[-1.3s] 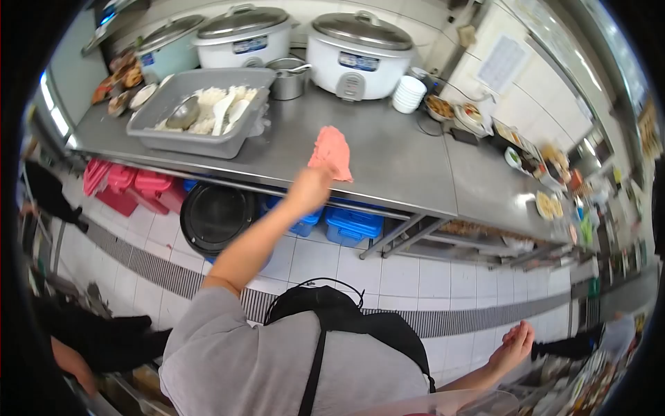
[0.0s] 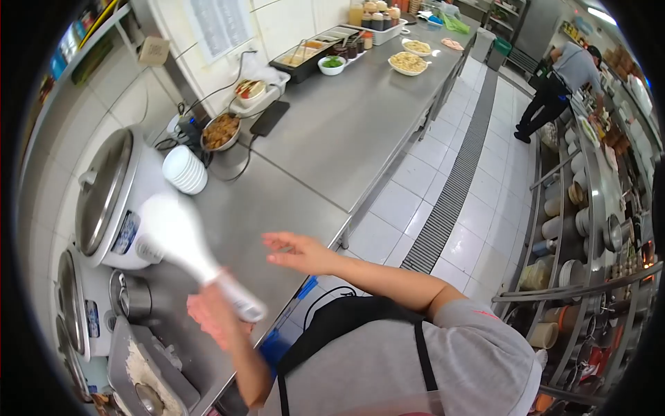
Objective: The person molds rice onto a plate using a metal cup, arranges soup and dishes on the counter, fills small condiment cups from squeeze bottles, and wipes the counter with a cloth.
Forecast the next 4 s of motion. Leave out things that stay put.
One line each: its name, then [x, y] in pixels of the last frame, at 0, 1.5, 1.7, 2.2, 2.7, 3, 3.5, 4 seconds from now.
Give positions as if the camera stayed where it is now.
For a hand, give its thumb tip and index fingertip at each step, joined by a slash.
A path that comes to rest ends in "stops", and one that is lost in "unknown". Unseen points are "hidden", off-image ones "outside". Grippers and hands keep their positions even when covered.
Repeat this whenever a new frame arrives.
white plastic rice paddle: [192, 250] [423, 48] [427, 43] [425, 41] [414, 39] [420, 43] [434, 29] [436, 22]
left hand: [212, 278]/[220, 271] [410, 76]/[400, 78] [409, 78]/[397, 78] [410, 77]/[397, 78] [399, 74]/[389, 73] [398, 74]/[389, 68] [394, 61]/[383, 54] [429, 52]/[418, 55]
right hand: [272, 252]/[267, 244] [430, 79]/[427, 67] [441, 73]/[436, 61] [440, 68]/[435, 58] [429, 61]/[419, 53] [440, 64]/[428, 55] [443, 51]/[441, 45] [446, 40]/[438, 31]

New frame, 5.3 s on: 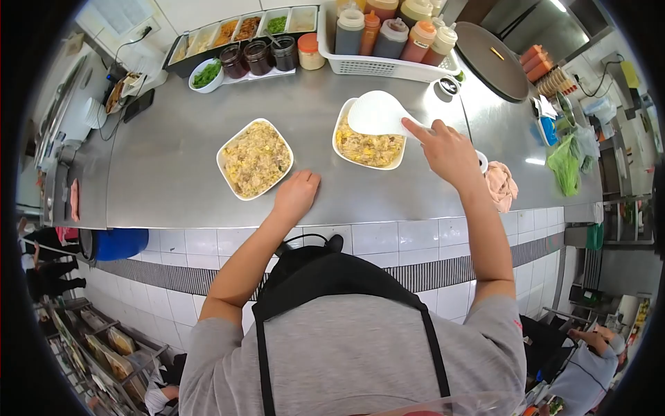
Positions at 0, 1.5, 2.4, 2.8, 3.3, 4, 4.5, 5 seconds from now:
white plastic rice paddle: [384, 116] [216, 180] [61, 210] [45, 200] hidden hidden hidden hidden
left hand: [313, 186]/[313, 183] [190, 330]/[190, 333] [178, 340]/[175, 349] [175, 336]/[179, 341] [122, 305]/[129, 306] [159, 281]/[154, 268] [469, 246]/[478, 218] [522, 182]/[514, 154]
right hand: [433, 144]/[410, 121] [234, 228]/[235, 201] [72, 219]/[66, 206] [43, 206]/[42, 196] [67, 213]/[66, 212] [204, 319]/[200, 311] [428, 390]/[439, 387] [415, 365]/[414, 365]

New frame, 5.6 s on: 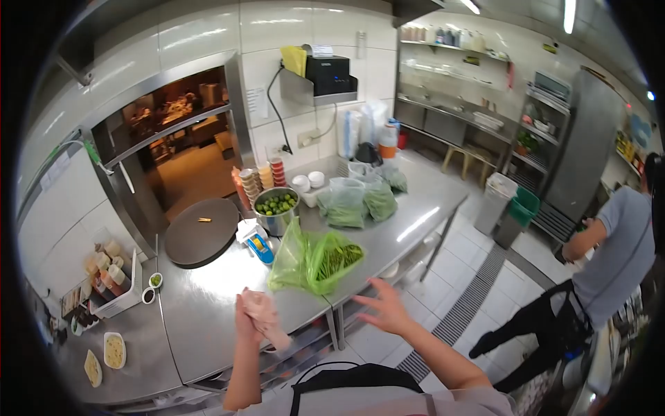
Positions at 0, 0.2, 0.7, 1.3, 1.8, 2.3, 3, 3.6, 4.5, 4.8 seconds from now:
pale pink cloth: [264, 316] [292, 300] [263, 306] [258, 316] [258, 316] [258, 316] hidden hidden hidden hidden
white printed order ticket: [323, 51] [323, 51] [323, 51] [289, 106] [292, 324] outside [37, 229] [47, 184] hidden hidden
white printed order ticket: hidden hidden hidden [278, 72] [254, 338] hidden hidden hidden hidden hidden
left hand: [238, 295]/[255, 295] [268, 279]/[279, 281] [273, 300]/[254, 295] [317, 230]/[305, 222] [256, 346]/[238, 328] unknown
right hand: [361, 315]/[359, 297] [285, 296]/[277, 283] [339, 99]/[340, 91] [308, 100]/[293, 87] [287, 302]/[279, 323] outside [37, 225]/[37, 226] [46, 186]/[47, 180] unknown

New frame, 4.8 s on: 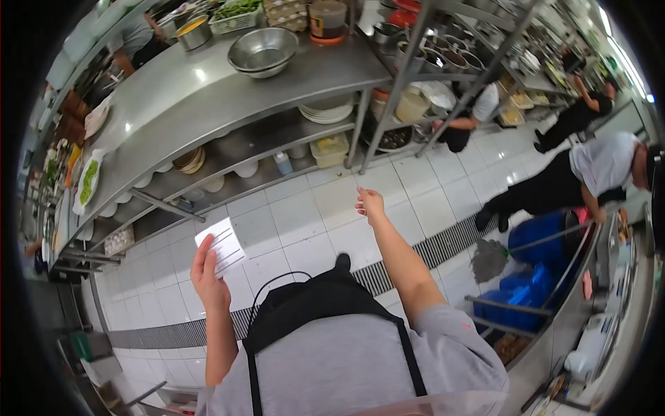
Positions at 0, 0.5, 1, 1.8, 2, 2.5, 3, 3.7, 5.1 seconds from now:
white printed order ticket: [220, 246] [233, 234] [245, 221] [342, 130] [407, 131] [493, 140] [527, 113] hidden [522, 257]
large round white plate: [326, 108] [321, 114] [325, 112] [421, 183] [459, 218] [513, 214] [532, 172] [543, 189] [521, 298]
left hand: [211, 252]/[209, 237] [226, 238]/[220, 232] [238, 224]/[232, 221] [332, 124]/[337, 117] [401, 124]/[405, 119] [491, 137]/[493, 130] [526, 110]/[528, 108] [529, 169]/[517, 174] [530, 253]/[519, 257]
right hand: [359, 188]/[361, 192] [332, 106]/[331, 115] [337, 103]/[332, 110] [425, 221]/[423, 218] [452, 255]/[451, 253] [504, 246]/[499, 245] [527, 195]/[522, 198] [533, 214]/[527, 216] [509, 325]/[505, 322]

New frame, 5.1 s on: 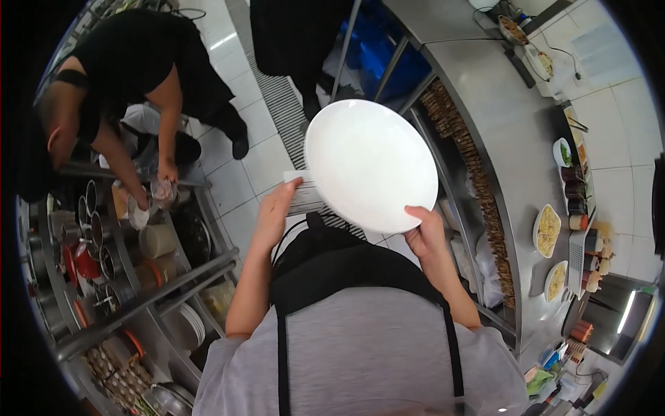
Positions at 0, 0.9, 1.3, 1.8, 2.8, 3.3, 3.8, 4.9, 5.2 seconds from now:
white printed order ticket: [301, 191] [324, 180] [305, 191] [259, 149] [203, 22] [140, 46] hidden hidden hidden
large round white plate: [371, 166] [465, 31] [455, 10] stops
left hand: [293, 186]/[302, 189] [324, 189]/[309, 175] [311, 198]/[293, 187] [268, 160]/[251, 145] [200, 26]/[198, 27] [135, 73]/[135, 75] [94, 92]/[93, 95] [152, 12]/[150, 14] outside
right hand: [409, 207]/[403, 192] [472, 47]/[469, 41] [444, 20]/[436, 19] [275, 147]/[268, 152] [214, 21]/[214, 23] [146, 39]/[148, 39] unknown

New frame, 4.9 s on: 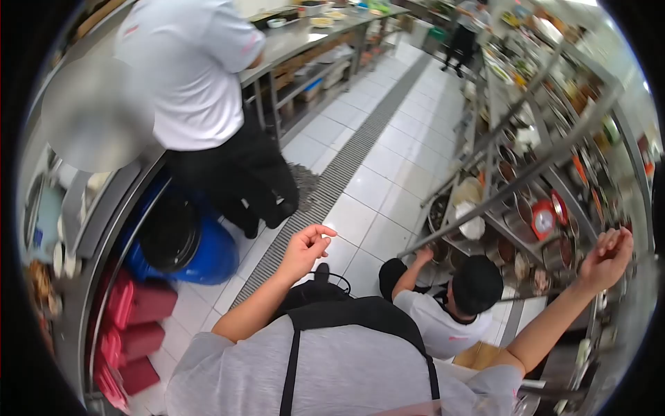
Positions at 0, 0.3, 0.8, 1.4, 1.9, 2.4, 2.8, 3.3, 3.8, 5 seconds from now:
left hand: [329, 239]/[335, 235] [244, 236]/[250, 233] [107, 237]/[111, 234] [85, 301]/[86, 299] [85, 282]/[88, 282] [89, 268]/[91, 267] [85, 259]/[87, 258] [90, 273]/[92, 271] [173, 272]/[176, 277] [161, 264]/[166, 276]
right hand: [627, 240]/[622, 228] [511, 124]/[495, 117] [104, 134]/[106, 139] [113, 110]/[114, 109] [123, 117]/[126, 118] [129, 91]/[130, 92] [124, 116]/[127, 117] [141, 112]/[141, 114] [155, 141]/[158, 138] [156, 142]/[159, 140]

